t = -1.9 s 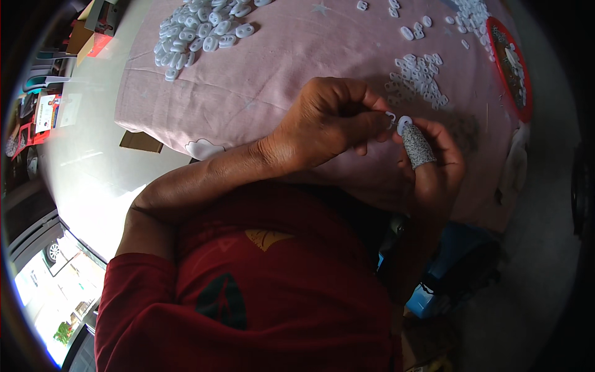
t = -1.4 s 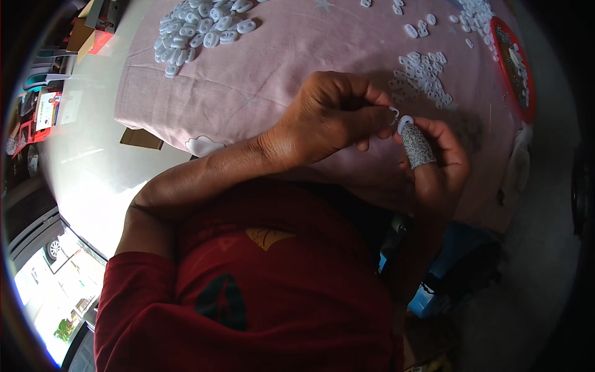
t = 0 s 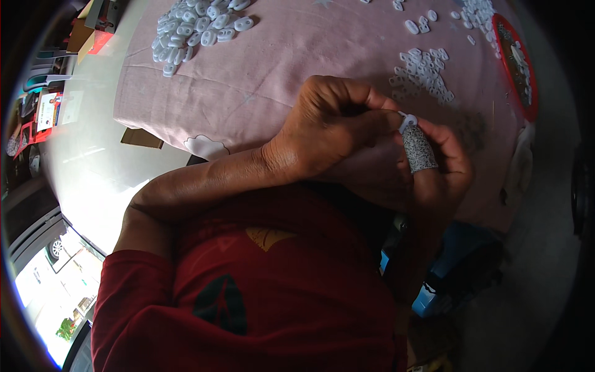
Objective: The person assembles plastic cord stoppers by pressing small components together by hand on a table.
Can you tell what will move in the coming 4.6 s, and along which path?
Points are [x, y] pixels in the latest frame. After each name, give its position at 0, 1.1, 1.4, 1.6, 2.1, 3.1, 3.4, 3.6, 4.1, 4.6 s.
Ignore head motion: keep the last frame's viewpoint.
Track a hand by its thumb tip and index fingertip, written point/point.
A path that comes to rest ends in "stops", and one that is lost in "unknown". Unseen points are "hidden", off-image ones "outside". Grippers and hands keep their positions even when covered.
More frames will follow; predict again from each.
white oval cord stopper shell: [409, 122] [417, 113] [420, 120] [417, 131] [414, 132] hidden hidden hidden [407, 121] [402, 122]
left hand: [391, 123]/[398, 121] [403, 111]/[409, 107] [402, 121]/[410, 116] [405, 123]/[411, 123] [404, 119]/[408, 123] [398, 121]/[398, 128] [395, 122]/[395, 128] [394, 122]/[396, 126] [394, 115]/[400, 118] [391, 115]/[396, 117]
right hand: [414, 146]/[411, 122] [412, 135]/[427, 103] [408, 137]/[427, 104] [408, 143]/[423, 109] [405, 142]/[418, 105] [413, 134]/[414, 126] [414, 140]/[407, 115] [413, 141]/[407, 118] [415, 138]/[414, 103] [409, 142]/[412, 106]

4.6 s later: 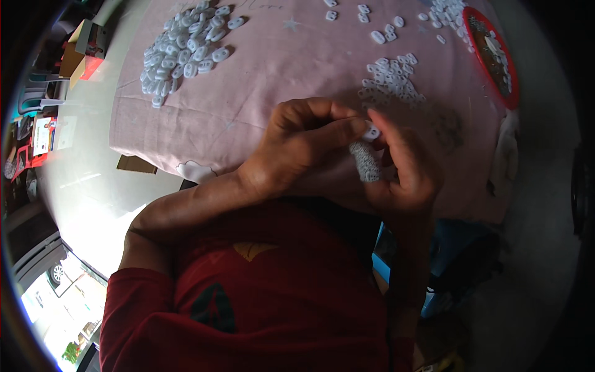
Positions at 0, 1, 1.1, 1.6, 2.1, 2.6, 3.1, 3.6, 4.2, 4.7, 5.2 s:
small white stopper insert: hidden hidden hidden [371, 87] [378, 88] [388, 107] [386, 113] [385, 116] [385, 116] [384, 112] [379, 115]
left hand: [357, 127]/[364, 128] [355, 95]/[363, 85] [367, 99]/[372, 90] [359, 90]/[368, 82] [369, 91]/[382, 88] [379, 112]/[386, 106] [380, 112]/[382, 107] [375, 114]/[380, 109] [372, 115]/[381, 109] [372, 116]/[380, 110] [370, 118]/[377, 112]
right hand: [381, 149]/[379, 115] [449, 148]/[451, 125] [451, 150]/[453, 127] [453, 144]/[457, 124] [441, 141]/[441, 124] [397, 141]/[399, 128] [397, 136]/[399, 126] [396, 136]/[396, 124] [395, 138]/[393, 124] stops

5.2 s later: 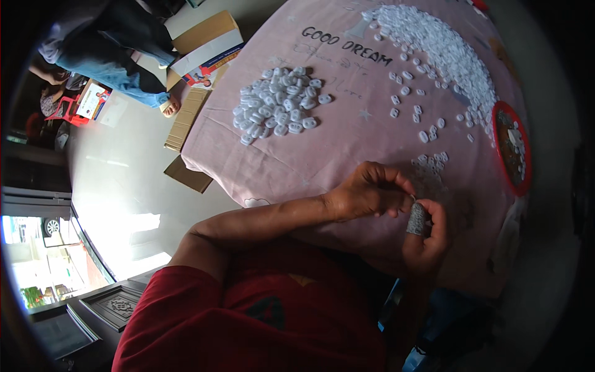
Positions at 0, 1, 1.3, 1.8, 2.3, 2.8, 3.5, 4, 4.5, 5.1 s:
small white stopper insert: [414, 198] [399, 199] [413, 206] [411, 204] [411, 205] [416, 208] [411, 208] [414, 202] [414, 202] hidden

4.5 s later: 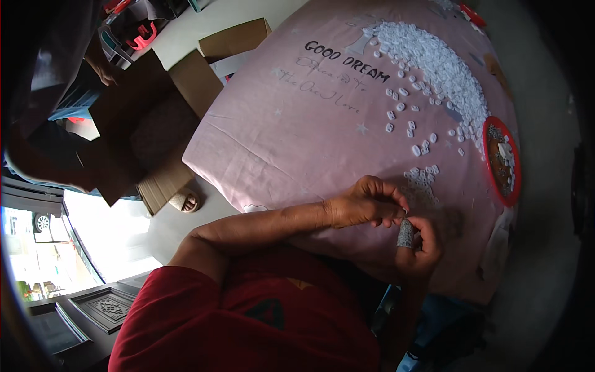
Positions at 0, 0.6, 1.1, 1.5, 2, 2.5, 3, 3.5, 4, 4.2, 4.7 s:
right hand: [409, 227]/[410, 221] [409, 229]/[410, 224] [411, 230]/[412, 221] [408, 233]/[410, 225] [413, 227]/[412, 221] [408, 224]/[408, 218] [409, 226]/[409, 220] [407, 229]/[410, 221] [405, 239]/[410, 222] [404, 236]/[407, 224] [405, 230]/[409, 223]

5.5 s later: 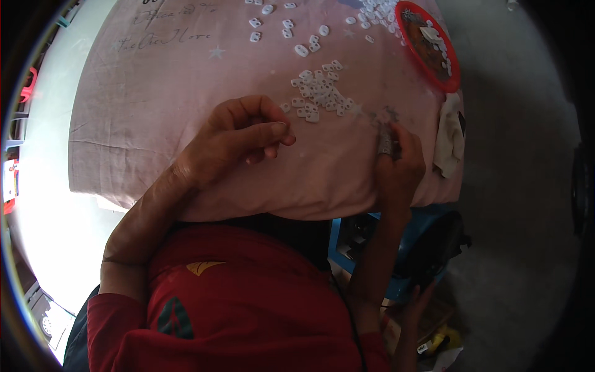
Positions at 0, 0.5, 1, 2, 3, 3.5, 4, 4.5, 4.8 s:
small white stopper insert: [285, 128] [293, 137] [296, 137] [308, 145] [300, 148] [301, 150] [301, 151] [297, 139] [298, 142]
tiny metal spring: hidden [299, 146] [305, 147] [316, 148] [304, 149] [310, 152] [307, 152] [305, 149] [304, 147]
left hand: [281, 127]/[285, 127] [288, 138]/[293, 136] [291, 142]/[296, 137] [299, 144]/[306, 138] [292, 153]/[298, 145] [290, 149]/[301, 140] [293, 153]/[302, 143] [287, 137]/[298, 131] [288, 141]/[299, 134]
right hand: [392, 153]/[392, 125] [314, 162]/[313, 141] [306, 161]/[310, 146] [323, 159]/[324, 149] [313, 160]/[311, 151] [318, 164]/[317, 150] [314, 165]/[315, 155] [325, 156]/[324, 138] [319, 158]/[317, 142]

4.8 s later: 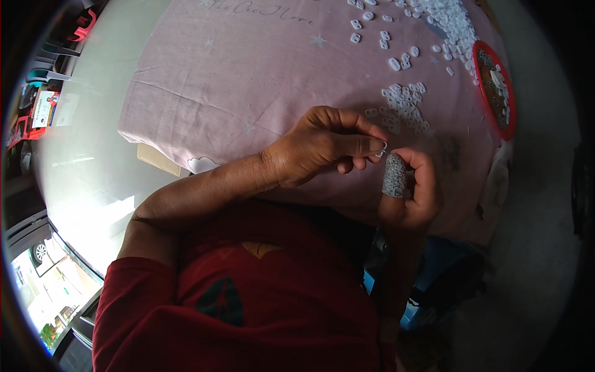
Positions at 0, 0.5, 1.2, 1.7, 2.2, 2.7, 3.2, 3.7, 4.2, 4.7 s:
small white stopper insert: [382, 149] [381, 151] [380, 146] [372, 148] [368, 131] [370, 120] [375, 132] [374, 134] [377, 139] [379, 139]
white oval cord stopper shell: [394, 64] [394, 64] [394, 64] [394, 64] [396, 70] [395, 132] [392, 146] [389, 147] [391, 148] [394, 149]
tiny metal spring: [386, 155] [384, 152] [384, 148] [379, 149] [375, 138] [379, 128] hidden hidden hidden hidden
left hand: [374, 145]/[384, 142] [376, 147]/[382, 144] [375, 142]/[382, 140] [371, 143]/[377, 139] [368, 136]/[374, 135] [373, 126]/[375, 125] [372, 139]/[381, 135] [370, 141]/[380, 136] [368, 140]/[380, 135] [366, 138]/[379, 132]
right hand: [396, 170]/[397, 154] [387, 162]/[390, 155] [393, 162]/[396, 149] [402, 154]/[402, 136] [411, 83]/[402, 60] [401, 143]/[396, 120] [395, 163]/[396, 135] [394, 166]/[395, 135] [395, 166]/[397, 137] [399, 166]/[402, 138]

